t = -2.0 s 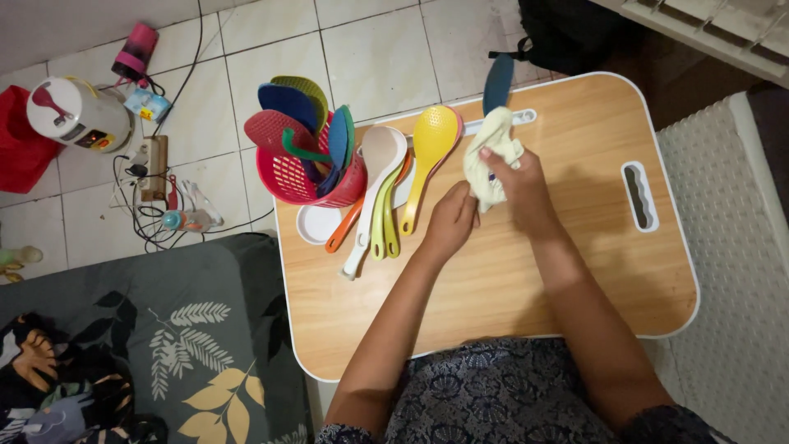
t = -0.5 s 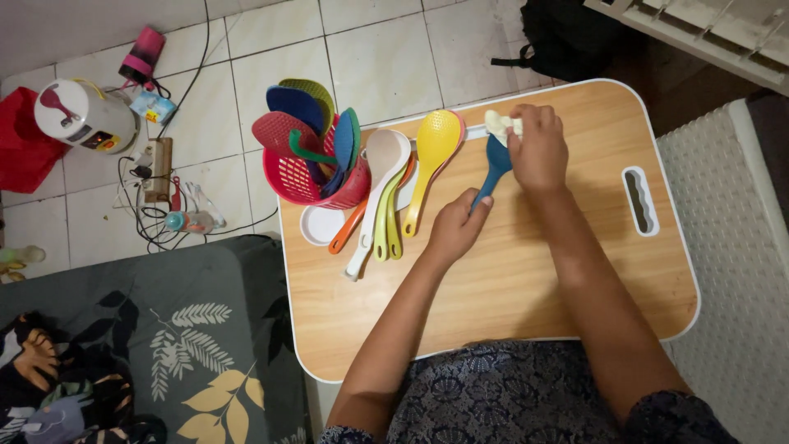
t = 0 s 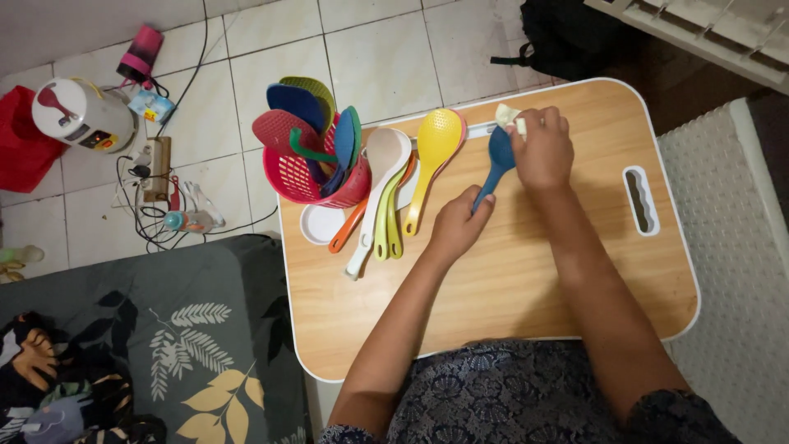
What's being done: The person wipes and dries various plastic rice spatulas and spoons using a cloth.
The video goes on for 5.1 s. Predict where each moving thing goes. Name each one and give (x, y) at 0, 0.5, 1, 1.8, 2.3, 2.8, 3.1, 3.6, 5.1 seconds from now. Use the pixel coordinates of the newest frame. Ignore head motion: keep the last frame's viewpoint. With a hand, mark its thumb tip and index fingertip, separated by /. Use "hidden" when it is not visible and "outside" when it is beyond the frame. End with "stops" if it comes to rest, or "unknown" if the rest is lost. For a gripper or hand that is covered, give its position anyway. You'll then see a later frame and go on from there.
blue plastic rice spatula: (497, 165) (499, 168) (495, 145) (491, 172) (485, 172) (482, 141) (507, 133) (493, 133) (504, 155)
pale yellow cloth: (509, 118) (512, 123) (483, 164) (500, 127) (495, 142) (484, 193) (500, 185) (482, 198) (504, 130)
left hand: (492, 197)/(484, 208) (500, 202)/(486, 201) (487, 196)/(482, 182) (493, 201)/(483, 204) (490, 197)/(480, 203) (461, 183)/(477, 199) (475, 189)/(481, 207) (457, 185)/(474, 204) (480, 198)/(481, 212)
right hand: (508, 128)/(518, 120) (511, 134)/(517, 118) (483, 169)/(492, 163) (495, 137)/(501, 127) (491, 150)/(499, 145) (473, 178)/(492, 152) (496, 167)/(522, 152) (469, 181)/(469, 174) (502, 137)/(511, 132)

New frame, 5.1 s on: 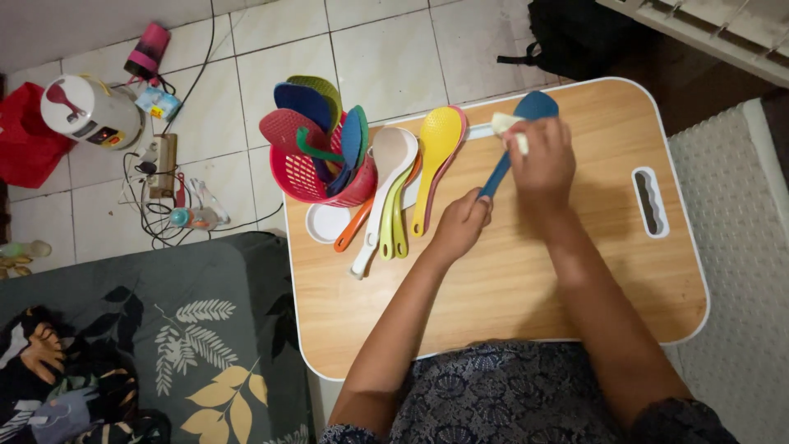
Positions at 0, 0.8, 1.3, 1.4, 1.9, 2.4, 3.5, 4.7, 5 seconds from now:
blue plastic rice spatula: (509, 154) (495, 126) (495, 133) (493, 135) (478, 134) (482, 147) (492, 155) (477, 141) (480, 139)
pale yellow cloth: (509, 128) (507, 136) (507, 151) (507, 155) (494, 171) (475, 172) (496, 131) (491, 160) (493, 180)
left hand: (484, 196)/(485, 211) (485, 193)/(485, 202) (492, 195)/(484, 201) (491, 194)/(486, 205) (492, 195)/(488, 189) (484, 196)/(485, 183) (493, 194)/(489, 207) (476, 184)/(480, 203) (468, 181)/(475, 202)
right hand: (508, 135)/(516, 130) (488, 138)/(515, 120) (481, 160)/(495, 142) (484, 162)/(494, 146) (486, 172)/(490, 163) (477, 178)/(472, 164) (494, 140)/(496, 128) (483, 163)/(492, 153) (480, 168)/(489, 155)

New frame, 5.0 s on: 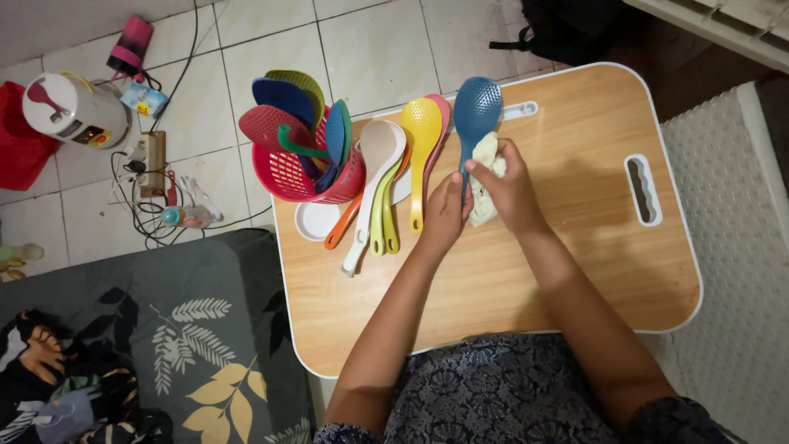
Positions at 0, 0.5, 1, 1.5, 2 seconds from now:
pale yellow cloth: (485, 175) (484, 172) (476, 163) (494, 114) (498, 93)
left hand: (459, 176)/(467, 198) (468, 178)/(467, 156) (460, 178)/(474, 181) (468, 178)/(481, 180) (474, 182)/(481, 184)
right hand: (471, 163)/(480, 150) (476, 164)/(483, 154) (472, 167)/(477, 161) (492, 119)/(496, 110) (498, 101)/(494, 88)

